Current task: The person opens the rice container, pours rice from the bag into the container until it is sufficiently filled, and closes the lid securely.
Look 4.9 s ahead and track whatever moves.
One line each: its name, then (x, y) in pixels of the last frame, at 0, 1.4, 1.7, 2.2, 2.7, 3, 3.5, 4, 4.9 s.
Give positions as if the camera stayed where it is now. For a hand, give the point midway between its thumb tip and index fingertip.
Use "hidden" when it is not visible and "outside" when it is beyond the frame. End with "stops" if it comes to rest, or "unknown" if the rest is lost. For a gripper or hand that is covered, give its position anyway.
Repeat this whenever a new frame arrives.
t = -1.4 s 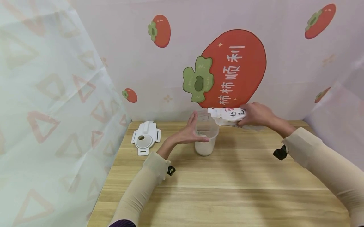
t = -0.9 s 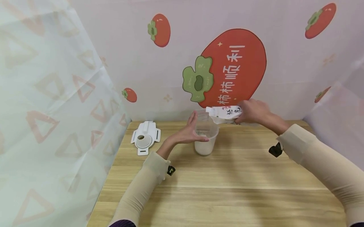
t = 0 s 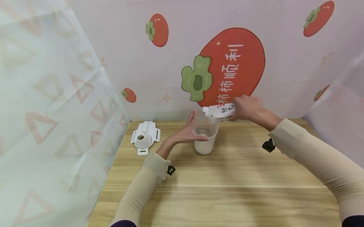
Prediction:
white printed rice bag: (224, 111) (222, 110) (223, 110) (222, 110) (221, 109) (221, 109) (220, 108) stops
right hand: (232, 113) (231, 110) (230, 108) (230, 108) (230, 108) (230, 107) (230, 106) (229, 105) (228, 103)

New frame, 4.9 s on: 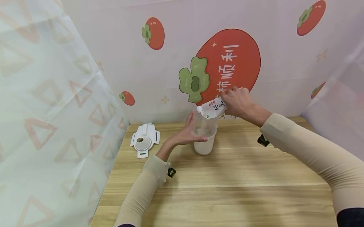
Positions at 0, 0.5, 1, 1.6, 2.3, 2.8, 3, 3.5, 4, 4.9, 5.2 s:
white printed rice bag: (216, 107) (216, 107) (215, 107) (214, 107) (213, 107) (213, 109) (214, 109) (213, 110) (215, 109) (221, 110) (222, 111)
right hand: (225, 103) (225, 102) (224, 102) (223, 101) (221, 97) (221, 99) (221, 100) (222, 102) (224, 104) (230, 109) (229, 110)

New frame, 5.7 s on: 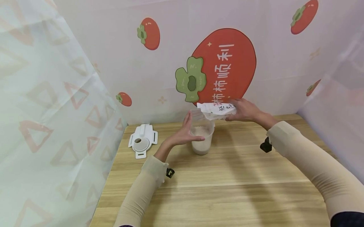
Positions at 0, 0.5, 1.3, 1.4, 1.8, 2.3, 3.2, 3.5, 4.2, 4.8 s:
white printed rice bag: (221, 110) (229, 109) (246, 115) (248, 115) (254, 117) (260, 118) (267, 125) stops
right hand: (226, 110) (235, 112) (254, 116) (256, 116) (261, 119) (267, 122) (278, 129) (278, 131) (278, 130) (272, 127)

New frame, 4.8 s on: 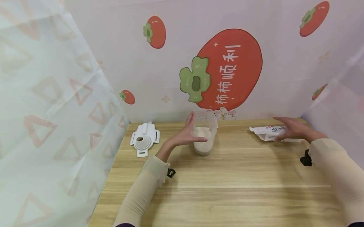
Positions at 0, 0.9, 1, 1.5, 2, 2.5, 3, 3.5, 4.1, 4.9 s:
left hand: (201, 125) (198, 124) (196, 124) (185, 122) (174, 120) (157, 115) (146, 117) (144, 121) (144, 125) (144, 127)
right hand: (276, 130) (263, 127) (262, 127) (254, 126) (244, 127) (234, 129) (226, 132) (222, 133) (216, 136) (210, 135)

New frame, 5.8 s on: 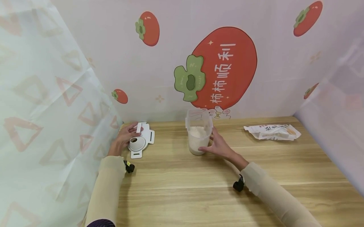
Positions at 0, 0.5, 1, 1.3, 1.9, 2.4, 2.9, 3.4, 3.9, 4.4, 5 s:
white container lid with spout: (140, 139) (140, 139) (141, 139) (142, 138) (147, 134) (151, 129) (159, 124) (170, 120) (182, 116) (191, 117) (199, 119)
left hand: (139, 128) (138, 129) (139, 129) (140, 128) (143, 122) (147, 117) (154, 112) (166, 106) (177, 103) (187, 103) (196, 106)

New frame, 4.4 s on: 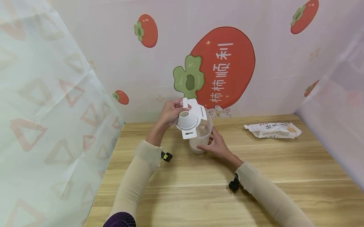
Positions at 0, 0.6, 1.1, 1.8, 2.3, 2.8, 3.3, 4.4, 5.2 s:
white container lid with spout: (189, 116) (197, 118) (200, 121) stops
left hand: (186, 103) (195, 105) (198, 108) (200, 109) (200, 110) (196, 109) (187, 111) (188, 121) (188, 122)
right hand: (201, 135) (201, 134) (201, 136) (201, 135) (202, 135) (207, 136) (220, 129) (211, 120) (209, 123)

